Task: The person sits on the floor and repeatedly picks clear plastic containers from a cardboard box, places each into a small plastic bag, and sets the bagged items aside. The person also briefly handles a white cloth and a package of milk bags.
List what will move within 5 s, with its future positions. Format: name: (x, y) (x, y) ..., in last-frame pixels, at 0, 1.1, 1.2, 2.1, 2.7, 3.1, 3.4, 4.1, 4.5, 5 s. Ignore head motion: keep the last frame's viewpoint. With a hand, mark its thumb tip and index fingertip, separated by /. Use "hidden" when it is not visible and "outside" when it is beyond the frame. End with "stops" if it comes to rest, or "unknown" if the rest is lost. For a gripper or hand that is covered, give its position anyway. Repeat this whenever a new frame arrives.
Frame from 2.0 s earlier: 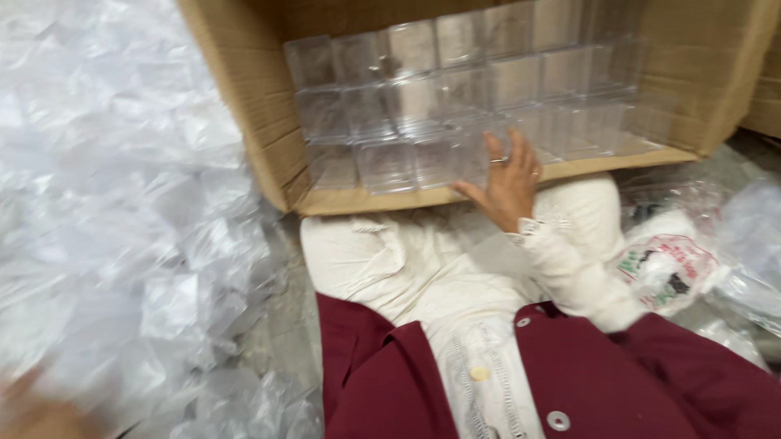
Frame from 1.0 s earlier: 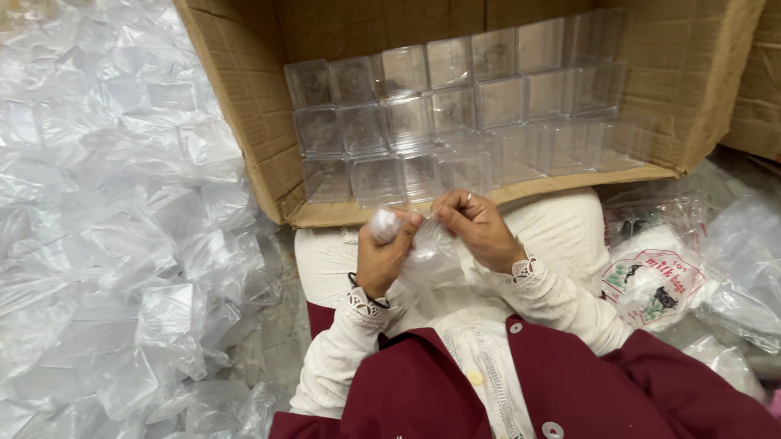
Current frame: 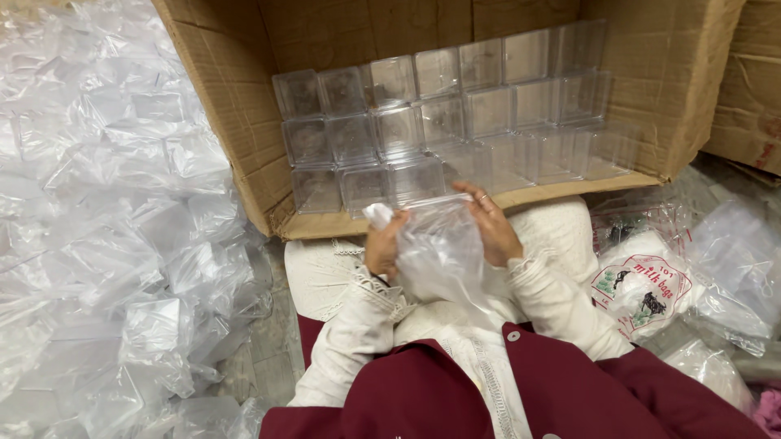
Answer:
bundle of thin plastic bags: (379, 217) (202, 256) (258, 149) (307, 121) (282, 105) (276, 187) (305, 233) (292, 210) (252, 182) (294, 139)
row of clear plastic containers: (439, 73) (439, 73) (439, 73) (436, 79) (445, 57) (475, 120) (471, 180) stops
left hand: (405, 214)/(408, 216) (230, 228)/(219, 231) (272, 160)/(255, 154) (319, 103)/(282, 105) (302, 88)/(255, 85) (298, 168)/(250, 163) (326, 220)/(277, 205) (292, 194)/(279, 186) (335, 141)/(336, 124) (304, 134)/(289, 115)
right hand: (470, 205)/(461, 196) (520, 127)/(526, 120) (561, 76)/(592, 56) (539, 77)/(581, 32) (575, 57)/(621, 1) (641, 127)/(697, 62) (598, 183)/(644, 128) (414, 142)/(410, 117) (428, 127)/(427, 110) (591, 259)/(585, 237)

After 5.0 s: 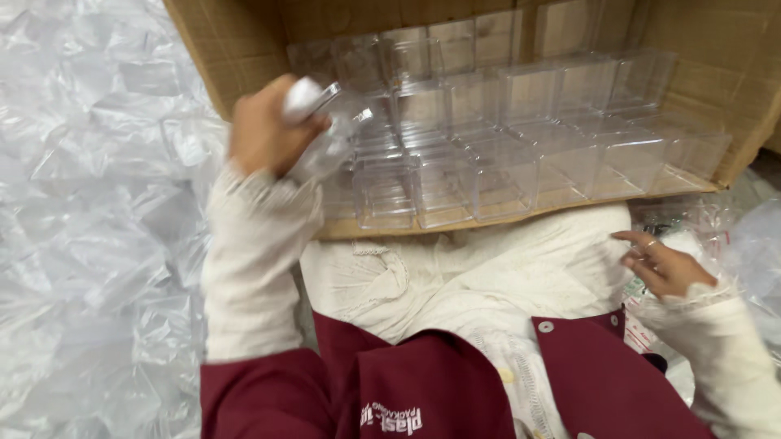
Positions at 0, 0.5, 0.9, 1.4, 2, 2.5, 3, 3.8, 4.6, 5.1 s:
bundle of thin plastic bags: (312, 128) (307, 286) (314, 321) (360, 310) (374, 340) (380, 337) (375, 367) (375, 362) (314, 336) (340, 316)
clear plastic container: (635, 238) (454, 228) (431, 248) (393, 279) (418, 307) (421, 307) (412, 336) (396, 315) (383, 198) (384, 199)
clear plastic lid: (336, 112) (358, 280) (357, 283) (357, 271) (385, 291) (391, 286) (385, 320) (382, 305) hidden hidden
left hand: (324, 122)/(306, 100) (335, 276)/(306, 263) (313, 292)/(302, 289) (383, 310)/(337, 230) (414, 341)/(369, 260) (426, 343)/(377, 259) (370, 346)/(376, 273) (356, 292)/(384, 259) (319, 290)/(302, 275) (352, 284)/(353, 294)
right hand: (623, 262)/(617, 236) (461, 260)/(448, 206) (397, 215)/(364, 173) (402, 313)/(386, 233) (430, 339)/(416, 263) (431, 343)/(417, 270) (428, 369)/(396, 312) (433, 338)/(399, 279) (391, 236)/(373, 187) (369, 326)/(361, 265)

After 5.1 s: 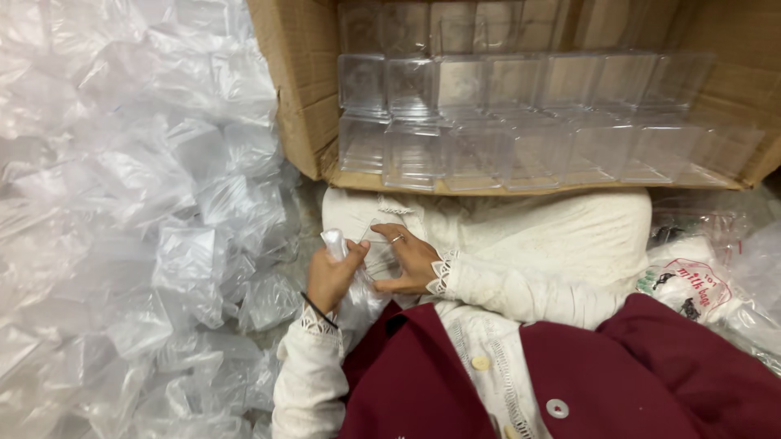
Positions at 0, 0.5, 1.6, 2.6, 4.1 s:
bundle of thin plastic bags: (349, 274) (390, 248) (417, 255) (418, 287) (378, 188)
clear plastic container: hidden (466, 161) (459, 226) (454, 261) (459, 17)
left hand: (366, 244)/(364, 255) (409, 230)/(404, 234) (456, 264)/(431, 192) (427, 238)/(441, 212) (411, 182)/(395, 166)
right hand: (378, 286)/(377, 227) (475, 196)/(459, 148) (458, 276)/(468, 207) (465, 303)/(446, 227) (466, 23)/(477, 8)

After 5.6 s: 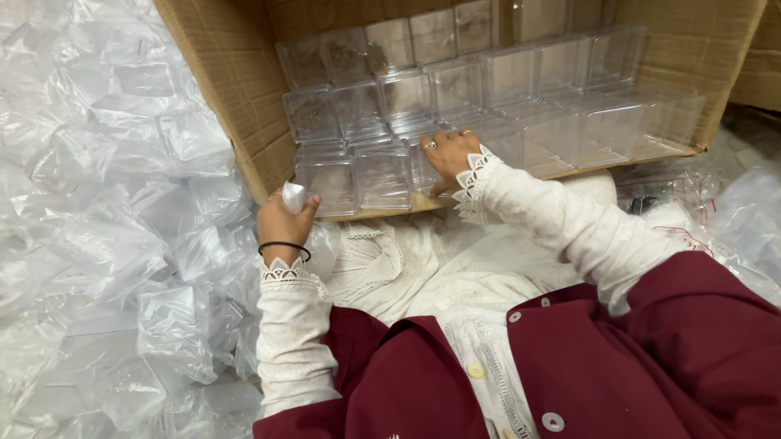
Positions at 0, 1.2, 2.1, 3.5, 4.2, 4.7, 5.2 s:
bundle of thin plastic bags: (305, 222) (451, 276) (444, 277) (399, 275) (398, 333) (407, 311) (259, 335)
clear plastic container: hidden hidden hidden (428, 239) (436, 271) (423, 264) (248, 306)
left hand: (317, 197)/(295, 195) (478, 258)/(474, 259) (470, 265)/(469, 267) (369, 247)/(404, 194) (426, 302)/(376, 231) (431, 305)/(382, 245) (290, 312)/(202, 300)
right hand: (435, 196)/(424, 140) (608, 212)/(652, 183) (604, 191)/(624, 169) (559, 267)/(568, 228) (464, 286)/(458, 203) (451, 277)/(436, 206) (463, 269)/(465, 201)

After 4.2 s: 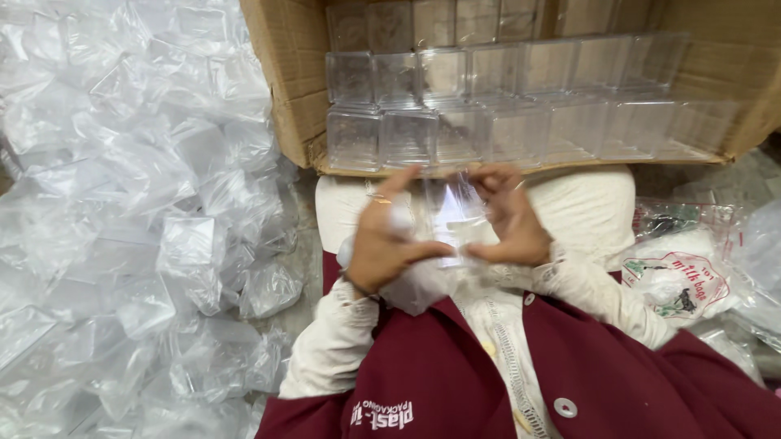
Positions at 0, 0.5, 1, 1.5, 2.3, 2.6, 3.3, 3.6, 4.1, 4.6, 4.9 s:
bundle of thin plastic bags: (405, 266) (415, 261) (275, 263) (331, 266) (384, 252) (381, 255) (394, 256) (392, 283) (382, 249) (380, 214) (347, 210)
clear plastic container: (449, 217) (437, 219) (270, 233) (317, 223) (412, 213) (409, 227) (419, 213) (415, 235) (460, 142) (457, 136) (457, 136)
left hand: (435, 243)/(400, 170) (438, 256)/(401, 199) (306, 249)/(231, 220) (337, 241)/(315, 219) (423, 258)/(390, 180) (426, 266)/(403, 193) (401, 230)/(391, 176) (415, 258)/(386, 205) (366, 201)/(378, 199) (352, 170)/(369, 162) (385, 195)/(381, 192)
right hand: (473, 235)/(479, 159) (461, 230)/(457, 169) (474, 232)/(485, 167) (453, 237)/(459, 172) (427, 245)/(429, 172) (429, 271)/(427, 204) (434, 260)/(417, 194) (421, 285)/(413, 220) (471, 173)/(446, 141) (432, 190)/(418, 153) (427, 184)/(423, 181)

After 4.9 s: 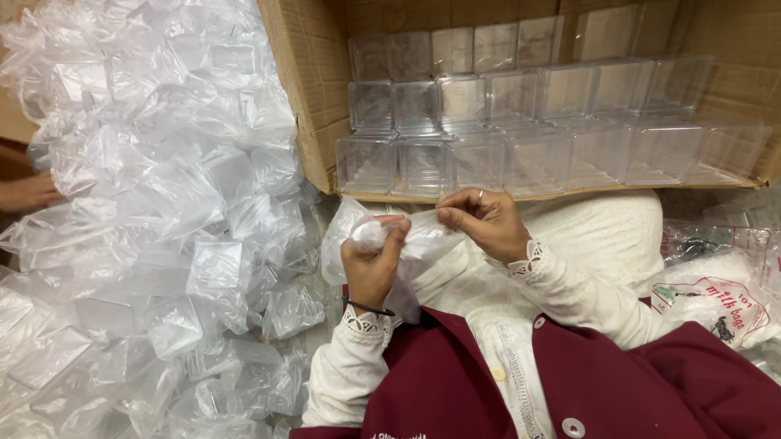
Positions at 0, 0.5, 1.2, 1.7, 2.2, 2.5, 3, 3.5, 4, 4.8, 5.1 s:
bundle of thin plastic bags: (369, 237) (371, 230) (324, 156) (332, 245) (333, 291) (305, 248) (336, 259) (363, 238) (372, 234) (386, 232) (393, 233)
clear plastic container: (366, 165) (366, 165) (369, 171) (377, 253) (348, 242) (261, 209) (251, 212) stops
small clear plastic bag: (423, 238) (410, 254) (364, 184) (382, 265) (355, 246) (266, 215) (251, 219) stops
small clear plastic bag: hidden hidden hidden hidden hidden hidden hidden (412, 235) (429, 237) (438, 261) (439, 263)
left hand: (407, 222)/(402, 219) (395, 220)/(400, 234) (340, 145)/(331, 141) (349, 232)/(350, 226) (331, 256)/(335, 232) (254, 205)/(276, 224) (306, 243)/(311, 217) (376, 219)/(374, 236) (409, 222)/(397, 226) (417, 222)/(419, 230) (418, 237)/(423, 244)
right hand: (448, 211)/(444, 207) (433, 205)/(427, 220) (404, 155)/(401, 150) (402, 222)/(405, 227) (368, 234)/(366, 222) (381, 239)/(378, 222) (361, 255)/(349, 229) (421, 212)/(417, 206) (442, 207)/(436, 204) (443, 211)/(441, 214) (446, 211)/(443, 216)

